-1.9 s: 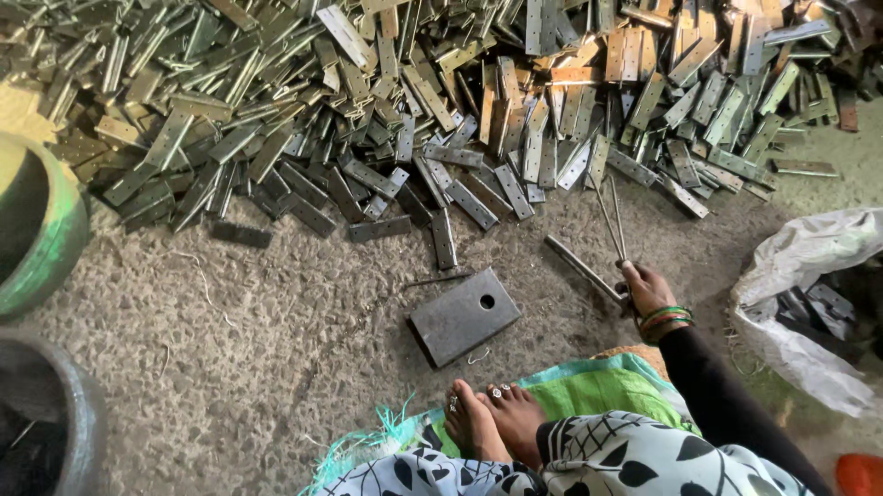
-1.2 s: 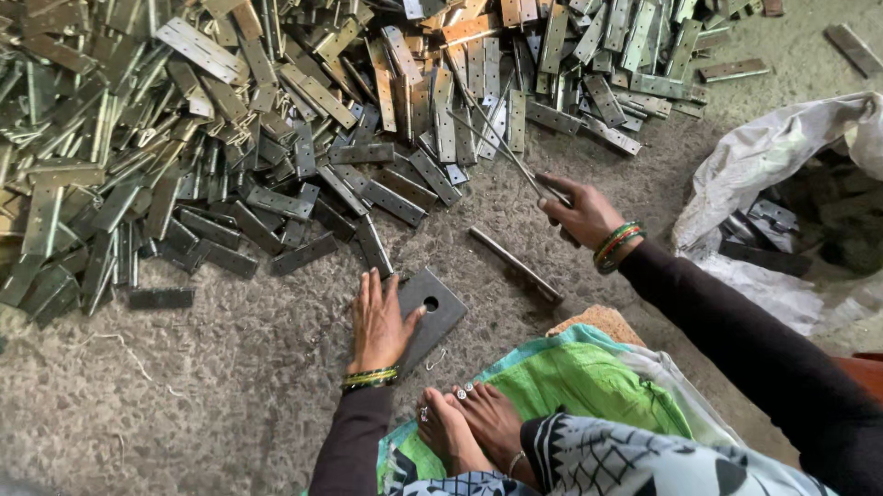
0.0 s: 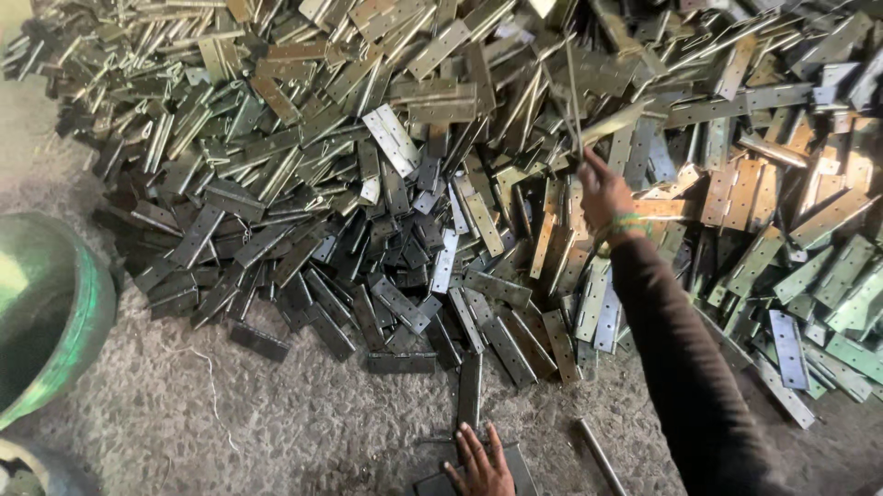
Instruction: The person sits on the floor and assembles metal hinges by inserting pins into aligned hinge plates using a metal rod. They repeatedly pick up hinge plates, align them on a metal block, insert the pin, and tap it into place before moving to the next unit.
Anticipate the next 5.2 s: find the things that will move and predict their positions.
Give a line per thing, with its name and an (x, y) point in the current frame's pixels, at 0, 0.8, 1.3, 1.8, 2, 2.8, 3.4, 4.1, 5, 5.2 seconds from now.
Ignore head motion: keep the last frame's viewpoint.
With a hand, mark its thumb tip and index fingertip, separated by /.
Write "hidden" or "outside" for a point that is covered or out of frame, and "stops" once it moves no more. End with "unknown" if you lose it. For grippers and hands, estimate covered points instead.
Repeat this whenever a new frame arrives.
long bent wire rake: (573, 96) (602, 193) (621, 254) (611, 49) (605, 72) (567, 68) (566, 294) hidden (670, 210) (658, 181)
left hand: (496, 462)/(486, 427) (492, 458)/(484, 429) (491, 463)/(475, 426) (496, 470)/(476, 434) outside/(475, 428) outside/(477, 431) outside/(477, 427) outside/(486, 428) outside/(477, 432) outside/(486, 433)
right hand: (587, 171)/(584, 155) (682, 44)/(681, 33) (626, 341)/(631, 314) (617, 91)/(617, 88) (611, 135)/(615, 118) (575, 115)/(579, 98) (596, 373)/(595, 343) (499, 109)/(500, 94) (685, 293)/(688, 269) (689, 144)/(691, 130)

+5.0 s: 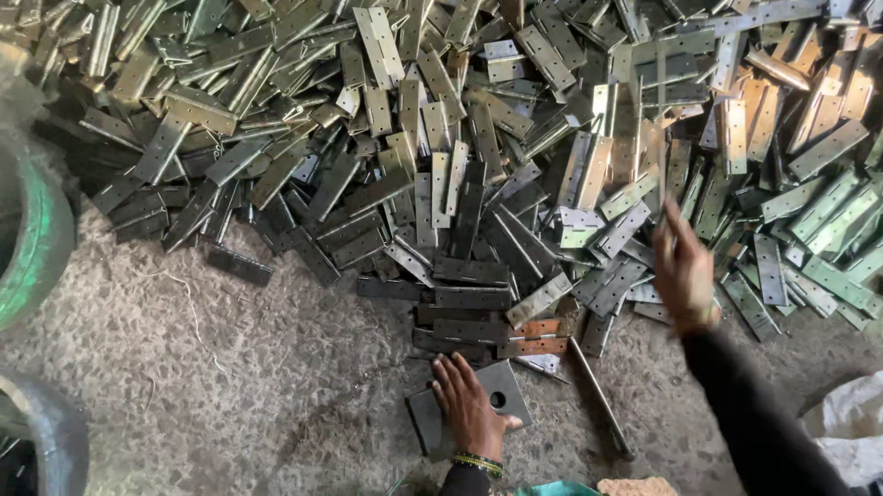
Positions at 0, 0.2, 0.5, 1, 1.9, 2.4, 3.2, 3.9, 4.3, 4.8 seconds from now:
long bent wire rake: (660, 138) (652, 106) (642, 66) (620, 265) (664, 288) (637, 1) (634, 135) (607, 384) (607, 397) (770, 355)
left hand: (524, 423)/(451, 359) (531, 426)/(458, 360) (520, 425)/(450, 358) (525, 421)/(455, 354) (523, 418)/(455, 348) (533, 436)/(459, 366) (531, 425)/(462, 354) (507, 477)/(467, 417) outside/(460, 479) (456, 466)/(460, 445)
right hand: (664, 226)/(670, 201) (690, 66)/(695, 51) (641, 135)/(653, 106) (623, 367)/(635, 330) (657, 388)/(669, 354) (645, 40)/(646, 20) (636, 190)/(641, 160) (620, 473)/(629, 435) (631, 494)/(645, 458) (730, 410)/(753, 413)

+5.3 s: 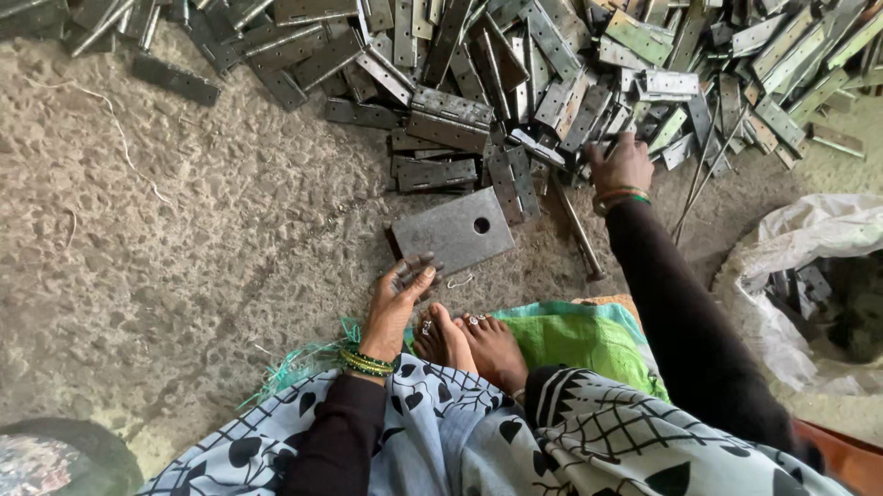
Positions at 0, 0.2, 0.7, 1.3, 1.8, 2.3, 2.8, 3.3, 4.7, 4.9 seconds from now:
steel hinge: (450, 120) (450, 120) (450, 120) (450, 120) (438, 128) (486, 216) (386, 277) (390, 283) hidden hidden
steel hinge: hidden hidden hidden hidden hidden hidden (502, 197) (464, 250) (397, 279) (397, 278)
steel hinge: (513, 183) (513, 183) (513, 183) (513, 183) (513, 183) (513, 183) (513, 183) (513, 183) (519, 208) (449, 252)
left hand: (430, 269)/(432, 257) (434, 267)/(435, 256) (431, 266)/(436, 254) (437, 269)/(438, 257) (397, 270)/(397, 256) (398, 277)/(407, 258) (415, 289)/(412, 262) (406, 277)/(406, 263) (396, 261)/(407, 256) (389, 269)/(390, 250)
right hand: (587, 150)/(619, 145) (594, 183)/(607, 172) (595, 182)/(605, 181) (558, 196)/(565, 188) (456, 149)/(454, 129) (511, 220)/(506, 222) (518, 226)/(521, 198) (481, 272)/(486, 247) (525, 222)/(535, 210) (476, 248)/(478, 246)

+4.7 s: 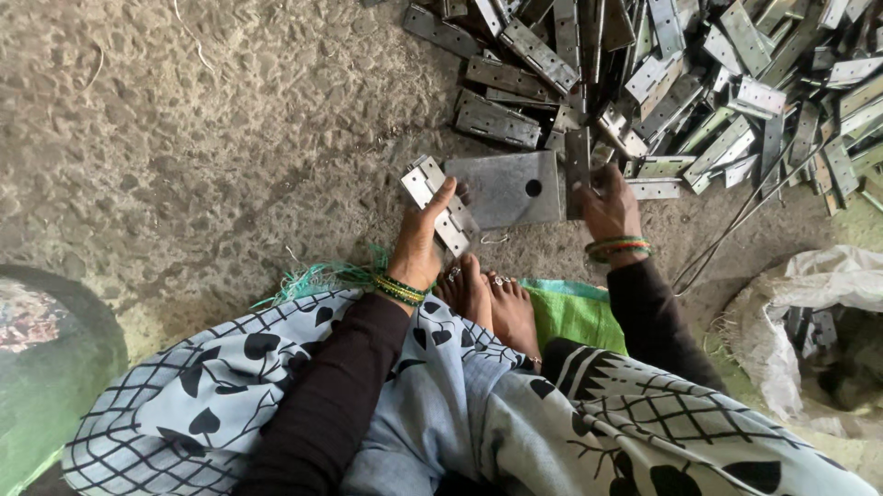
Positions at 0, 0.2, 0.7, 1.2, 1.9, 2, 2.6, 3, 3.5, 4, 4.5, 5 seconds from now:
steel hinge: (578, 168) (500, 193) (433, 210) hidden hidden hidden hidden hidden hidden hidden hidden hidden
steel hinge: (498, 120) (498, 120) (487, 118) (523, 184) (449, 212) (449, 213) hidden hidden hidden hidden hidden hidden
steel hinge: (622, 132) (622, 132) (622, 132) (622, 132) (612, 114) (612, 117) (564, 160) (532, 166) (475, 179) (445, 195) hidden hidden
steel hinge: hidden hidden hidden hidden hidden hidden (678, 147) (678, 147) (678, 147) (657, 155) (611, 153) (491, 201)
left hand: (448, 185)/(454, 185) (444, 189)/(441, 174) (436, 195)/(445, 189) (437, 224)/(453, 180) (445, 193)/(453, 181) (440, 186)/(456, 180) (432, 177)/(447, 174) (439, 184)/(449, 175) (442, 189)/(445, 181) (442, 192)/(442, 172) (436, 190)/(435, 175) (438, 192)/(438, 185)
right hand: (580, 185)/(592, 175) (529, 195)/(529, 195) (501, 134)/(510, 120) (539, 191)/(551, 178) (612, 128)/(621, 110) (619, 127)/(625, 113) (582, 183)/(539, 186) (540, 191)/(516, 205) (494, 204)/(499, 204) (668, 155)/(673, 123) (623, 173)/(600, 180) (529, 204)/(516, 227)

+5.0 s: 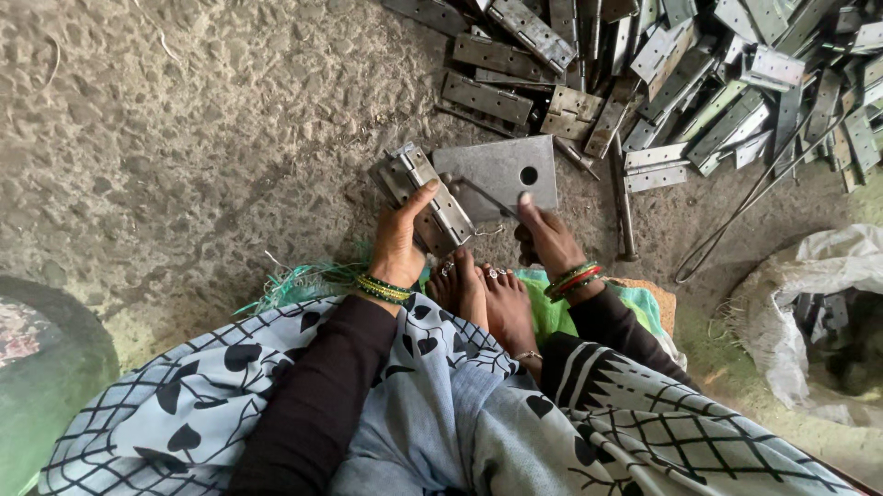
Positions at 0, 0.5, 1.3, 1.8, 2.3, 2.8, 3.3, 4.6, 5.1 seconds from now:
steel hinge: (490, 198) (514, 177) (443, 187) (446, 192) hidden hidden hidden hidden hidden
steel hinge: (655, 168) (655, 168) (655, 168) (639, 167) (427, 181) (435, 202) hidden hidden hidden
steel hinge: hidden hidden hidden hidden hidden (681, 60) (440, 200) hidden hidden
steel hinge: hidden hidden hidden hidden hidden hidden hidden (478, 168) (488, 139)
left hand: (433, 190)/(433, 180) (432, 191)/(435, 180) (436, 189)/(433, 179) (441, 195)/(443, 180) (426, 185)/(426, 178) (422, 185)/(437, 183) (438, 194)/(450, 185) (438, 213)/(438, 192) (441, 198)/(443, 187)
right hand: (530, 199)/(515, 221) (543, 192)/(520, 216) (458, 276)/(457, 221) (661, 158)/(664, 149) (467, 248)/(452, 221) (698, 75)/(699, 63) (517, 201)/(505, 175) (490, 206)/(492, 192) (516, 162)/(534, 162)

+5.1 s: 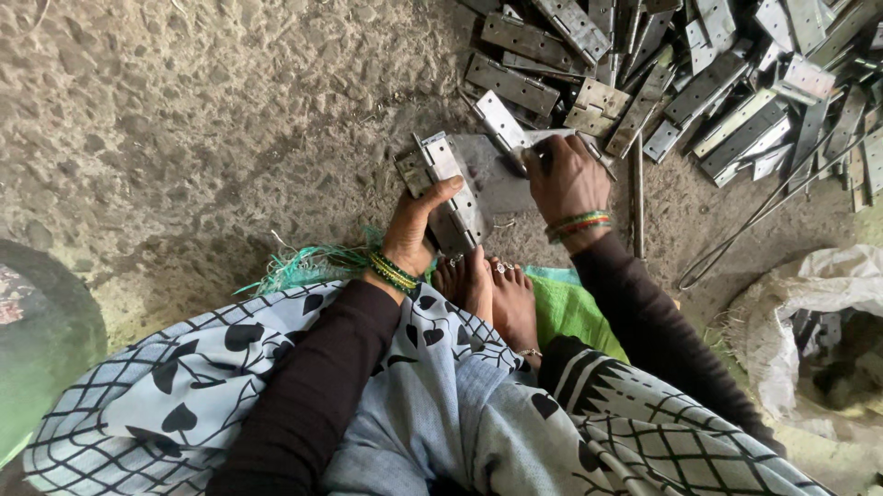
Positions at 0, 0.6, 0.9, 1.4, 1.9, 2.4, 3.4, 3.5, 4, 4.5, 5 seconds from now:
thick steel rod: (637, 200) (637, 200) (637, 200) (637, 200) (637, 200) (637, 200) (670, 135) (550, 156) (554, 167) (574, 155) (605, 139)
stack of steel hinges: (441, 192) (439, 192) (437, 191) (434, 191) (450, 173) (531, 179) (526, 178) (520, 182) (522, 182) (523, 180) (529, 178)
steel hinge: (504, 131) (497, 138) (486, 165) (496, 169) (470, 167) hidden hidden hidden hidden hidden hidden
left hand: (453, 188)/(454, 176) (446, 183)/(447, 172) (443, 181)/(443, 169) (446, 182)/(445, 175) (486, 200)/(473, 171) (545, 219)/(536, 137) (529, 210)/(530, 146) stops
right hand: (530, 158)/(548, 160) (508, 162)/(539, 149) (497, 190)/(516, 174) (525, 162)/(526, 162) (490, 237)/(491, 201) (546, 214)/(547, 177) (635, 208)/(615, 203) (582, 213)/(570, 236) (586, 238)/(569, 260) (594, 230)/(574, 251) (620, 212)/(588, 242)

